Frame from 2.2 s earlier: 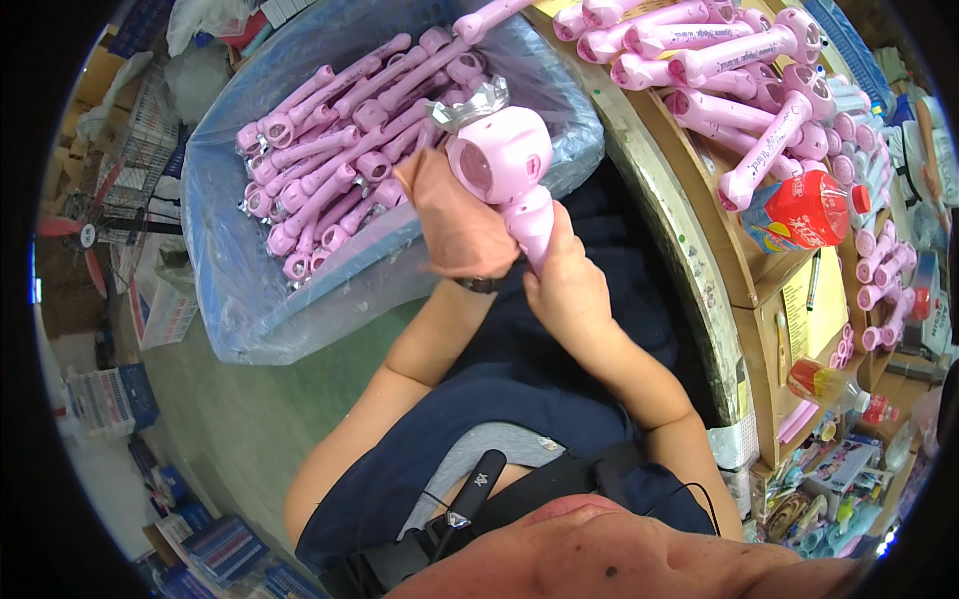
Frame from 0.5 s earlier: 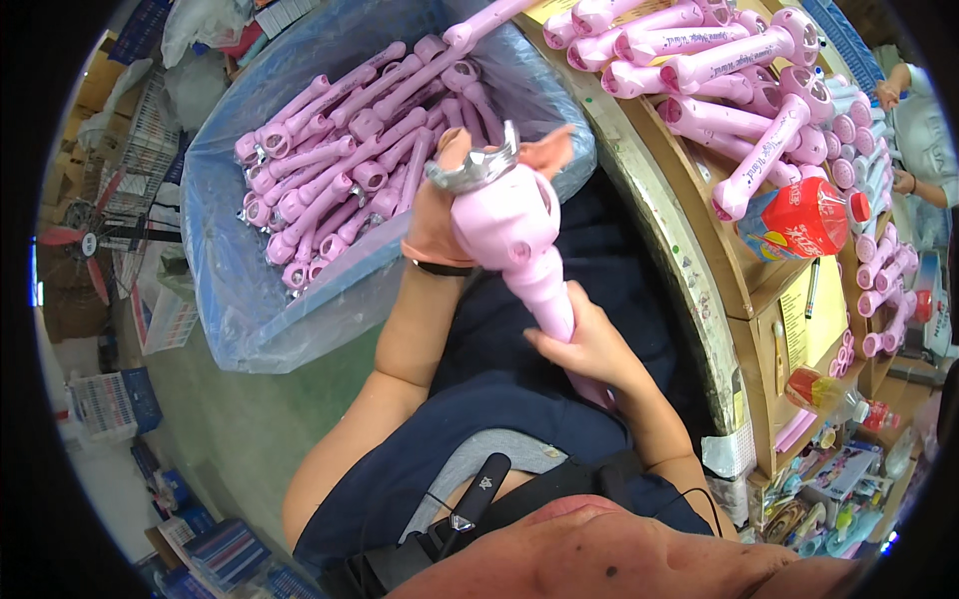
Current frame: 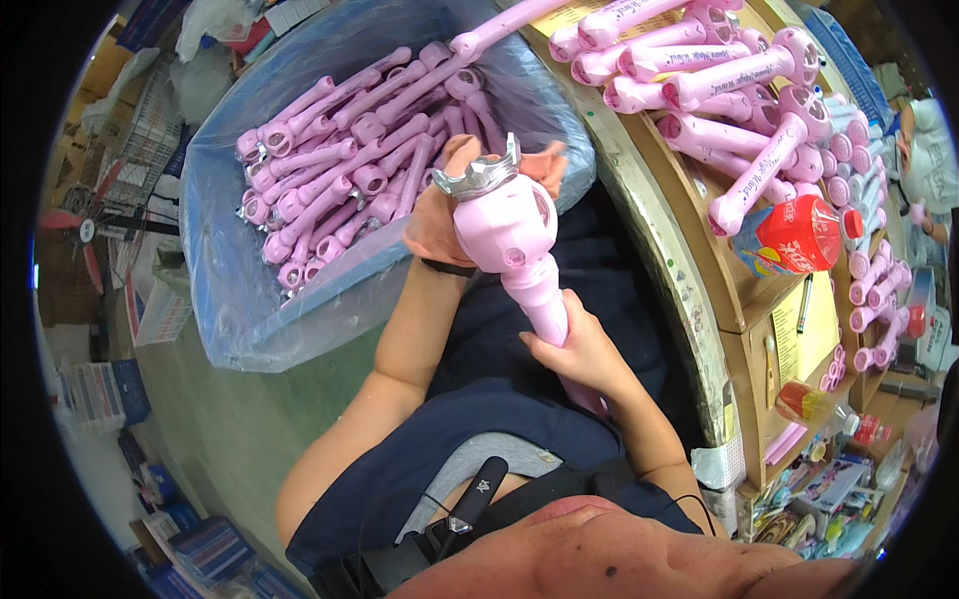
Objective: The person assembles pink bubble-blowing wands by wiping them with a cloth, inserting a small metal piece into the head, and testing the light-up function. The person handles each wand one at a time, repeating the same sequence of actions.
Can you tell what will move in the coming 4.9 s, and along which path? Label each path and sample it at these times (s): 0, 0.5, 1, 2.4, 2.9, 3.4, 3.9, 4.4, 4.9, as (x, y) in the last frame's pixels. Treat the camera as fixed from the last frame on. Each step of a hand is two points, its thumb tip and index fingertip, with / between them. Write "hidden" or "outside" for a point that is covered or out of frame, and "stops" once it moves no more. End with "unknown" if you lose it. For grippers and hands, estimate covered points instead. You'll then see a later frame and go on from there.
pink bubble wand with silver crown: (535, 288) (547, 297) (550, 285) (579, 239) (577, 248) (557, 238) (550, 238) (535, 231) (532, 234)
peach wiping cloth: (447, 222) (450, 244) (475, 263) (496, 249) (494, 243) (526, 263) (516, 267) (480, 233) (481, 234)
left hand: (540, 215)/(507, 161) (516, 203)/(503, 154) (544, 220)/(555, 184) (491, 180)/(566, 189) (572, 238)/(582, 199) (555, 225)/(565, 217) (570, 254)/(571, 239) (574, 214)/(558, 181) (593, 186)/(572, 151)
right hand: (528, 333)/(546, 305) (534, 354)/(535, 326) (574, 314)/(541, 310) (578, 241)/(556, 243) (607, 252)/(541, 281) (584, 194)/(630, 118) (613, 172)/(632, 109) (580, 175)/(595, 111) (571, 184)/(590, 121)

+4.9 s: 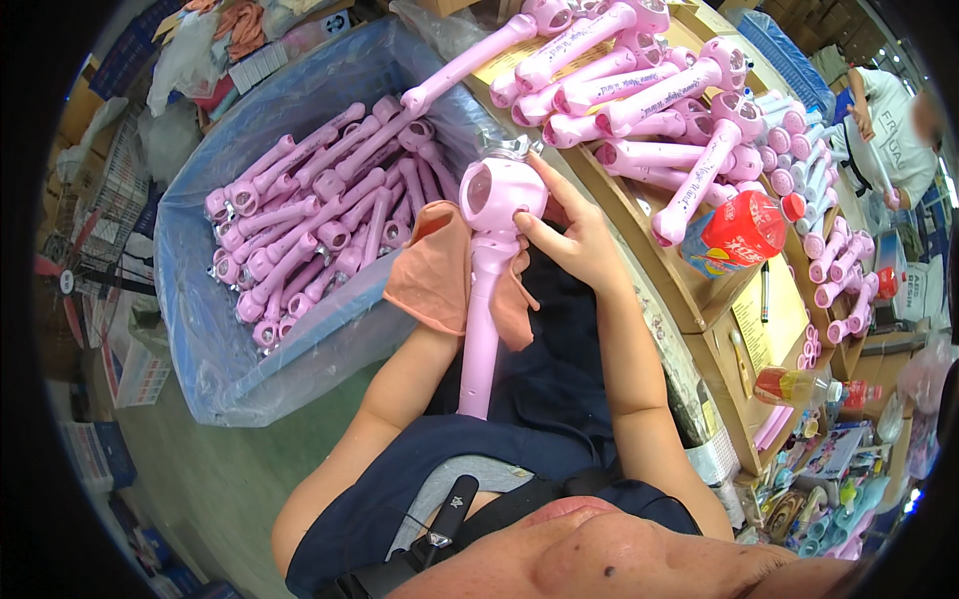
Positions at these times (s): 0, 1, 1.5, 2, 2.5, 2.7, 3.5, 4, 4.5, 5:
pink bubble wand with silver crown: (489, 270) (494, 261) (519, 279) (520, 277) (515, 283) (523, 282) (483, 232) (657, 37) (643, 49) (631, 55)
peach wiping cloth: (442, 276) (437, 277) (466, 281) (471, 287) (472, 292) (478, 295) (444, 266) (372, 313) (280, 280) (260, 300)
left hand: (539, 219)/(517, 189) (441, 210)/(511, 229) (521, 241)/(513, 221) (510, 274)/(509, 265) (529, 257)/(519, 252) (543, 256)/(532, 242) (408, 195)/(471, 188) (355, 265)/(378, 251) (286, 258)/(268, 240) (276, 299)/(267, 272)
right hand: (519, 220)/(530, 160) (738, 367)/(746, 363) (603, 304)/(616, 286) (596, 299)/(605, 283) (591, 298)/(592, 287) (591, 300)/(587, 291) (510, 373)/(523, 302) (621, 49)/(623, 54) (622, 53)/(631, 58) (410, 218)/(392, 204)

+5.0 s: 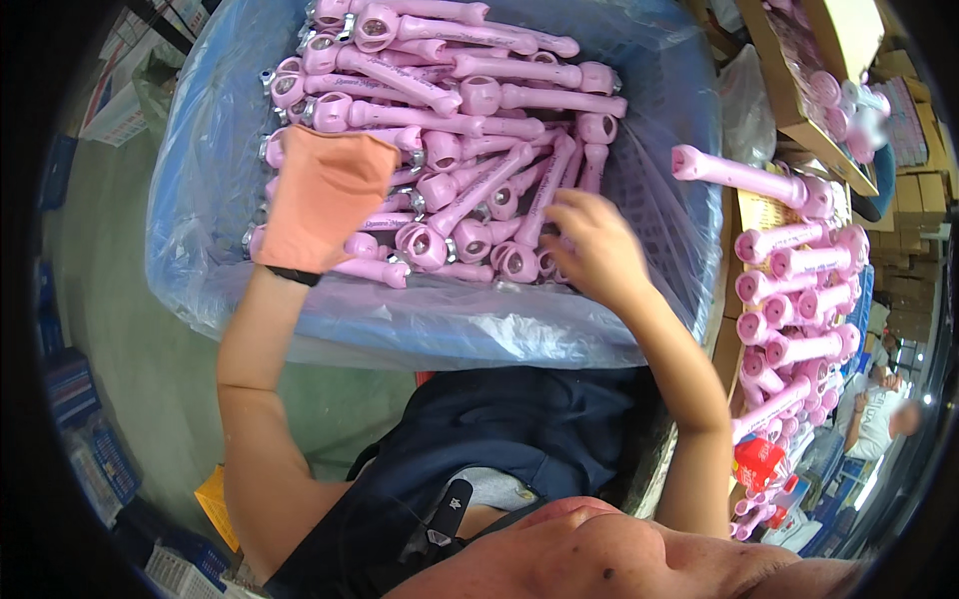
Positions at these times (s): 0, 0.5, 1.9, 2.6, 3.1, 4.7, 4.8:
peach wiping cloth: (324, 195) (338, 206) (595, 388) (571, 418) (570, 460) (566, 410) (589, 418)
pink bubble wand with silver crown: hidden (485, 216) (633, 312) (634, 330) (716, 421) (697, 429) (643, 427)
left hand: (346, 205)/(360, 167) (377, 220)/(389, 189) (654, 366)/(657, 349) (622, 416)/(621, 375) (609, 458)/(606, 451) (598, 398)/(614, 390) (634, 417)/(654, 375)
right hand: (569, 244)/(567, 217) (486, 212)/(489, 205) (564, 425)/(602, 402) (546, 460)/(584, 408) (781, 421)/(768, 388) (693, 424)/(711, 396) (623, 427)/(665, 397)

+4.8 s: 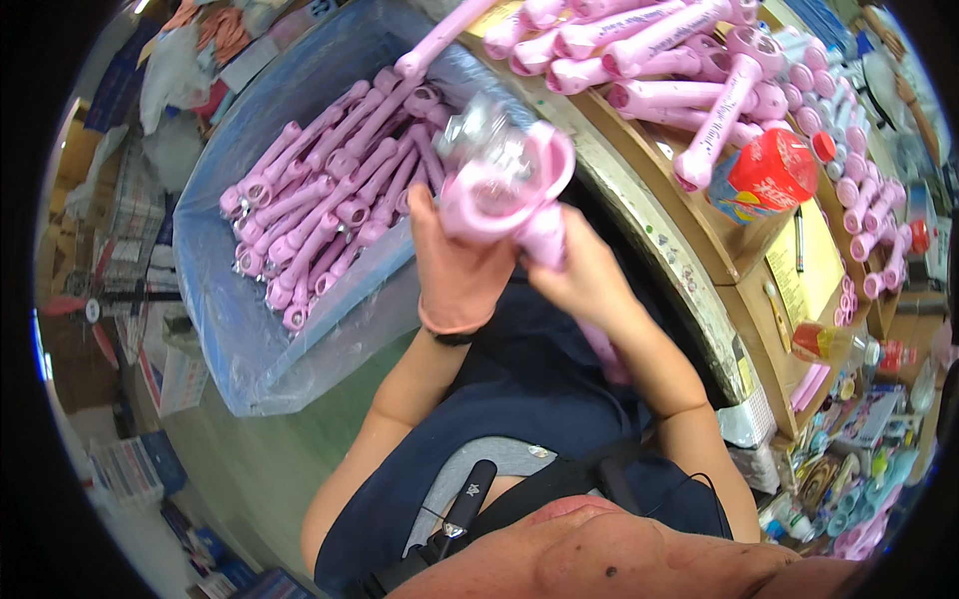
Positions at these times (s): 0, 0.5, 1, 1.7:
peach wiping cloth: (457, 270) (438, 242) (435, 249) (450, 276)
pink bubble wand with silver crown: (548, 243) (533, 264) (531, 279) (531, 284)
left hand: (524, 241)/(470, 194) (478, 187)/(483, 177) (442, 184)/(494, 183) (461, 196)/(493, 177)
right hand: (530, 258)/(545, 202) (537, 281)/(558, 233) (523, 305)/(528, 244) (516, 310)/(515, 288)

